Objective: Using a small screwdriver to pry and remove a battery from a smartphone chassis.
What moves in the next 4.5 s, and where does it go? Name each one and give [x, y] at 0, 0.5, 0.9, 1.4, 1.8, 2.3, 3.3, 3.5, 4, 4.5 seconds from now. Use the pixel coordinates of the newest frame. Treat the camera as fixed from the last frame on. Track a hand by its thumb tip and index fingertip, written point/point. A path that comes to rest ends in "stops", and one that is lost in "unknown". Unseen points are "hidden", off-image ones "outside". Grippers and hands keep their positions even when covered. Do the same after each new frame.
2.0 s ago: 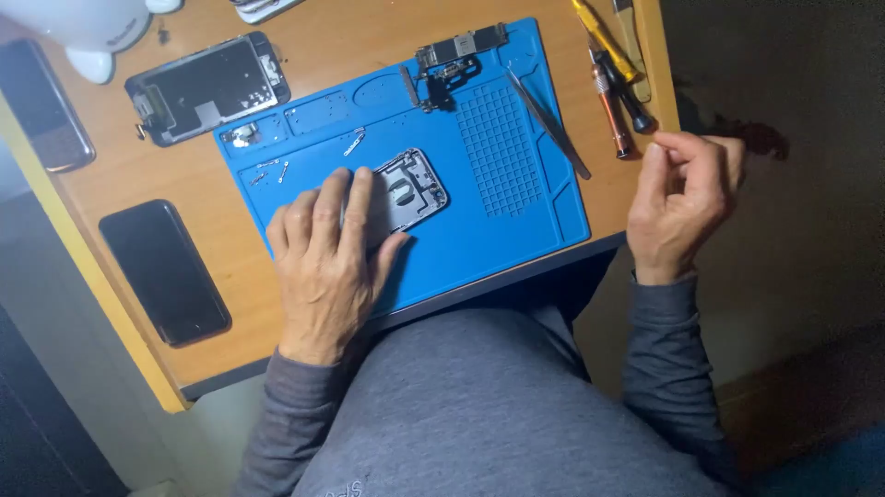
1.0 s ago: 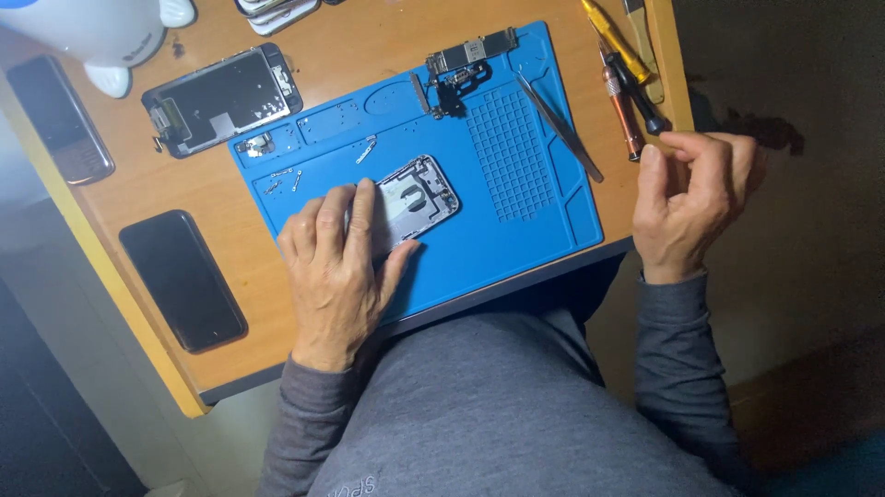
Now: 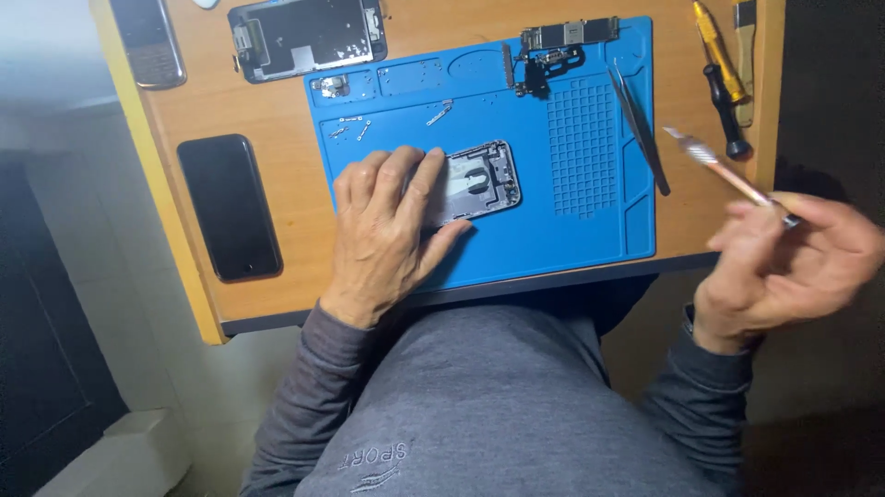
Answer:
copper precision screwdriver: [730, 175] [565, 159] [544, 117] [540, 111] [541, 108] [546, 113] [542, 126] [538, 129] stops
left hand: [472, 222]/[436, 152] [439, 146]/[420, 130] [459, 146]/[447, 140] [449, 134]/[455, 138] [453, 85]/[457, 89] [463, 85]/[481, 88] [463, 84]/[472, 103] [456, 81]/[466, 100] [460, 87]/[467, 107] [461, 88]/[469, 105]
right hand: [779, 210]/[799, 205] [563, 138]/[581, 135] [587, 106]/[587, 94] [572, 102]/[574, 105] [597, 92]/[590, 96] [615, 99]/[608, 93] [612, 123]/[608, 104] [597, 130]/[598, 107] [587, 132]/[588, 115] [585, 132]/[588, 115]

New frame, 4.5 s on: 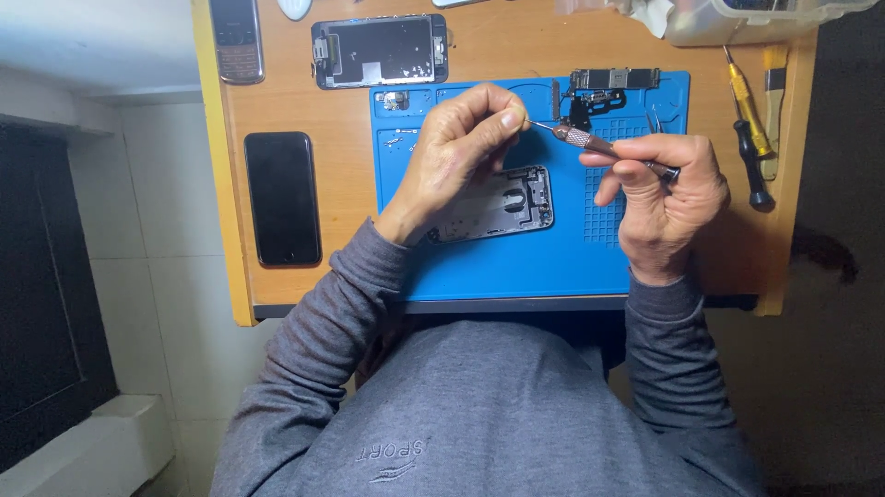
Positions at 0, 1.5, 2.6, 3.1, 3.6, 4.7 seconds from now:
copper precision screwdriver: [607, 149] [603, 157] [630, 204] [600, 228] [580, 218] [573, 216]
left hand: [517, 112]/[520, 127] [516, 127]/[515, 141] [524, 239]/[507, 181] [519, 225]/[504, 175] [524, 233]/[500, 180] [524, 237]/[502, 181]
right hand: [627, 162]/[628, 149] [619, 164]/[620, 153] [650, 223]/[645, 211] [605, 245]/[607, 228] [582, 235]/[586, 221] [567, 232]/[575, 218]

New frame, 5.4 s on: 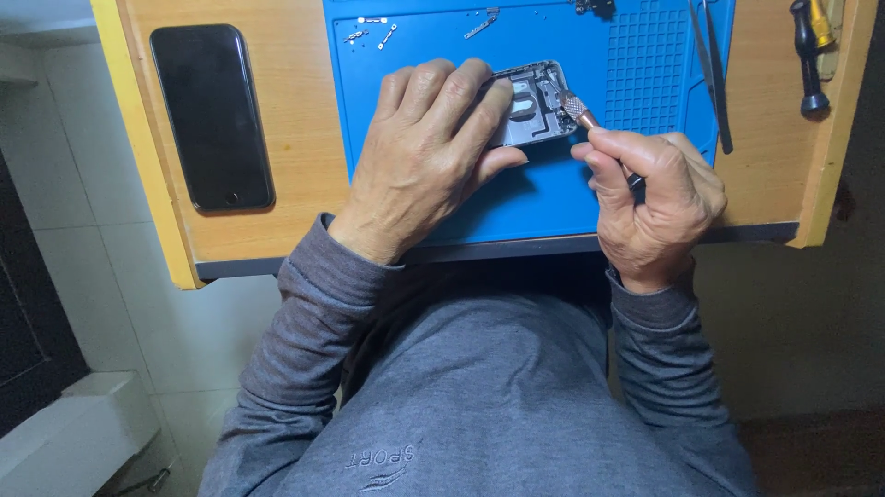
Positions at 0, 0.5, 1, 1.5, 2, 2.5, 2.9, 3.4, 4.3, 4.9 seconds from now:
copper precision screwdriver: [595, 130] [593, 127] [578, 130] [575, 130] [570, 126] [583, 125] [577, 134] [583, 139] stops
right hand: [589, 152]/[601, 131] [588, 152]/[598, 131] [560, 166]/[568, 141] [561, 160]/[568, 143] [559, 153]/[571, 135] [581, 136]/[596, 130] [570, 148]/[585, 130] [568, 149]/[601, 128] [578, 144]/[599, 144] [585, 151]/[601, 141]

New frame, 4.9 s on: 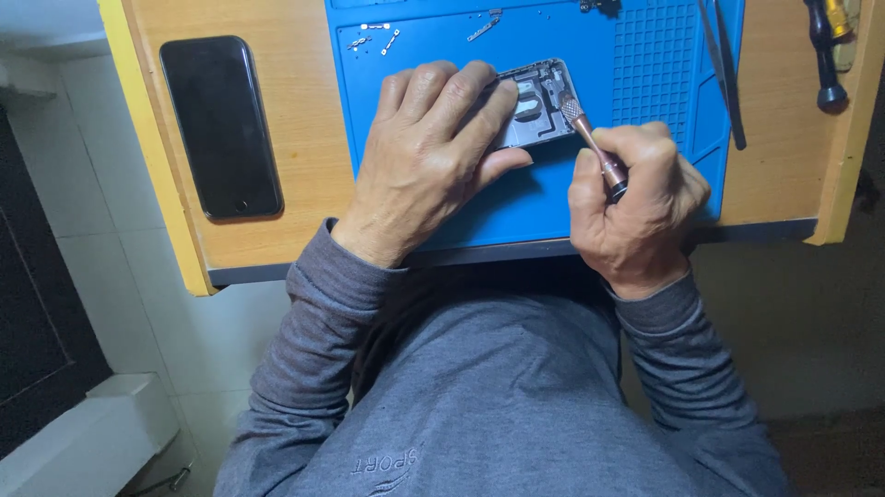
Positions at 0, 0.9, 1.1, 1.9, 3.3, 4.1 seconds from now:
copper precision screwdriver: [589, 138] [587, 137] [586, 138] [582, 133] [581, 134] [832, 103]
left hand: [538, 160]/[509, 87] [539, 160]/[508, 87] [537, 162]/[510, 88] [536, 165]/[507, 86] [535, 163]/[499, 97] [491, 57]/[477, 68]
right hand: [590, 150]/[607, 140] [584, 139]/[601, 145] [579, 148]/[605, 143] [584, 136]/[607, 168] [575, 133]/[597, 150] [809, 117]/[800, 94]

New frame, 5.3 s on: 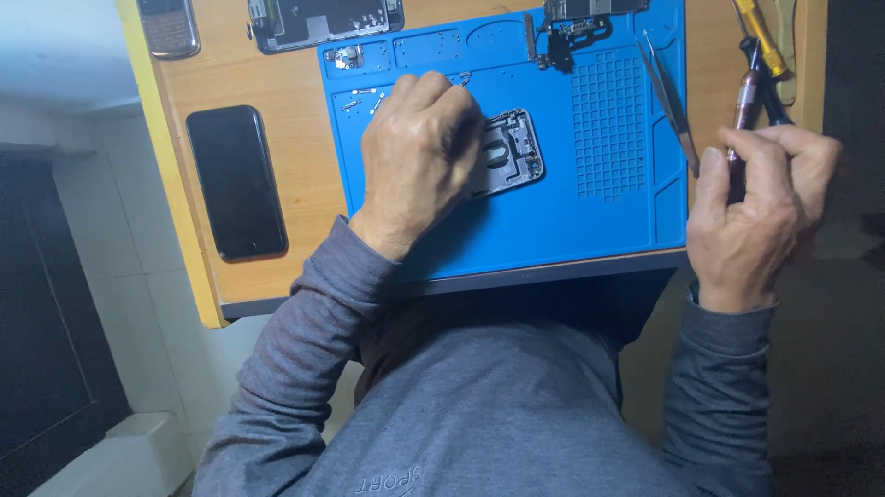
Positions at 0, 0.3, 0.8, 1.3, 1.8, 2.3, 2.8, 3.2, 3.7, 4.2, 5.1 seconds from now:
copper precision screwdriver: [744, 119] [751, 119] [776, 133] [803, 140] [608, 119] [592, 104] [592, 99] [601, 91] [600, 54] [596, 55] [583, 52]
left hand: [468, 114]/[460, 127] [484, 120]/[465, 114] outside [501, 419]/[488, 378] [466, 243]/[435, 257] [474, 246]/[438, 262] [485, 247]/[448, 261] [483, 245]/[455, 248] [497, 210]/[470, 128] [495, 198]/[473, 121] [450, 215]/[437, 134]
right hand: [719, 147]/[722, 133] [741, 141]/[733, 127] [776, 159]/[788, 127] [824, 170]/[826, 153] [624, 117]/[621, 115] [600, 62]/[610, 82] [605, 53]/[618, 77] [624, 45]/[609, 66] [637, 27]/[624, 32] [627, 39]/[614, 34] [607, 39]/[594, 35]

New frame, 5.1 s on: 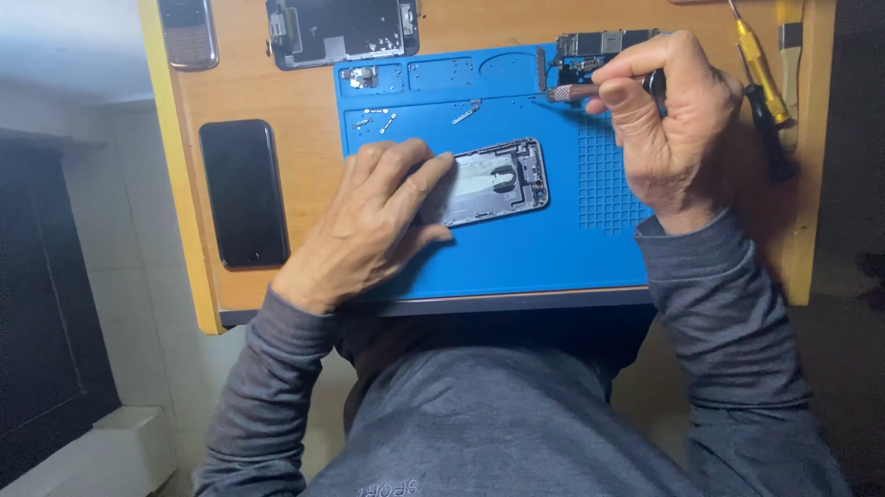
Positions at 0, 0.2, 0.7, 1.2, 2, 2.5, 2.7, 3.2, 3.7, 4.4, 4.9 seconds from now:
copper precision screwdriver: [595, 91] [592, 91] [596, 90] [590, 93] [604, 68] [598, 80] [600, 80] [598, 83] [599, 85] [583, 91] [583, 91]
left hand: [454, 238]/[447, 158] [453, 224]/[450, 144] [466, 86]/[469, 96] [471, 100]/[473, 110] [477, 95]/[493, 99] [479, 94]/[495, 105] [477, 93]/[496, 108] [483, 94]/[494, 108] [478, 90]/[491, 110] [471, 82]/[487, 102] [471, 82]/[487, 100]
right hand: [618, 83]/[607, 75] [613, 85]/[605, 78] [624, 79]/[613, 76] [615, 75]/[607, 78] [658, 58]/[634, 53] [650, 69]/[627, 63] [648, 70]/[627, 63] [645, 73]/[624, 68] [651, 79]/[628, 67] [616, 99]/[608, 81] [617, 97]/[607, 80]

